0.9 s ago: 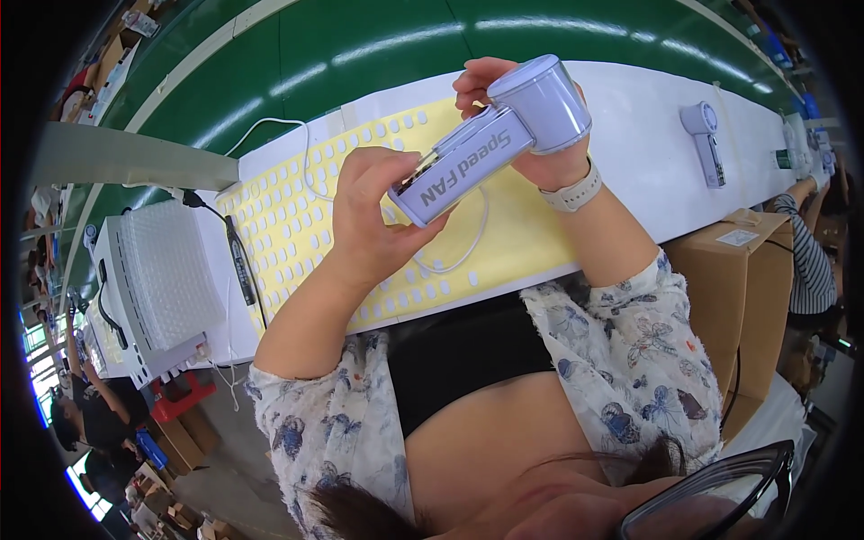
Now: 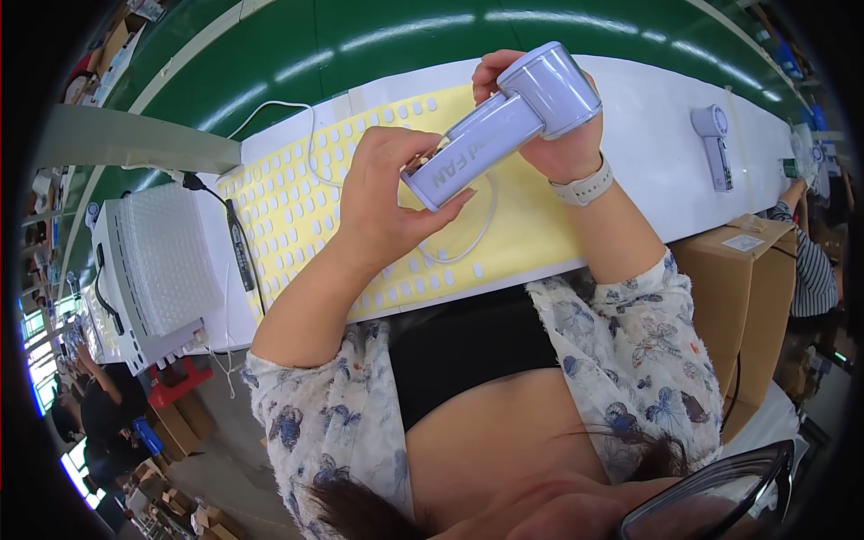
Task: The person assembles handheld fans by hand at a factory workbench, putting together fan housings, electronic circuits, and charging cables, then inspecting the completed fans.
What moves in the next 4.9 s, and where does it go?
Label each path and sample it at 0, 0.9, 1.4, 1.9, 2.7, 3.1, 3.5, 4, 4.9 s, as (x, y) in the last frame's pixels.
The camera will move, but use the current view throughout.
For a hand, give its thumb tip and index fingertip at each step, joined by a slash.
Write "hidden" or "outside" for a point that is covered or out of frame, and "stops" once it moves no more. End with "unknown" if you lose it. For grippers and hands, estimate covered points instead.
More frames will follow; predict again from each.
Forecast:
lavender handheld fan: (504, 126) (475, 111) (478, 117) (471, 115) (521, 140) (564, 171) (620, 171) (666, 110) (712, 136)
left hand: (457, 190)/(439, 137) (482, 242)/(449, 132) (470, 237)/(466, 140) (462, 217)/(451, 137) (468, 193)/(461, 131) (465, 192)/(463, 136) (460, 187)/(462, 134) unknown
right hand: (582, 58)/(490, 50) (536, 67)/(483, 48) (496, 85)/(491, 50) (467, 82)/(470, 70) (516, 154)/(598, 74) (665, 280)/(666, 131) (627, 169)/(678, 99) (672, 125)/(680, 75) (503, 133)/(499, 105)

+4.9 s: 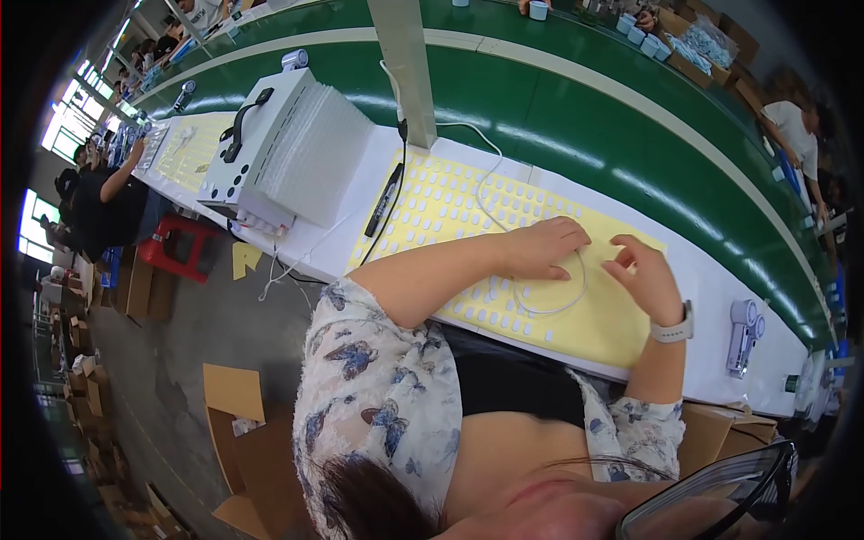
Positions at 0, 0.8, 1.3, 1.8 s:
right hand: (612, 263)/(619, 243) (590, 252)/(596, 248) stops

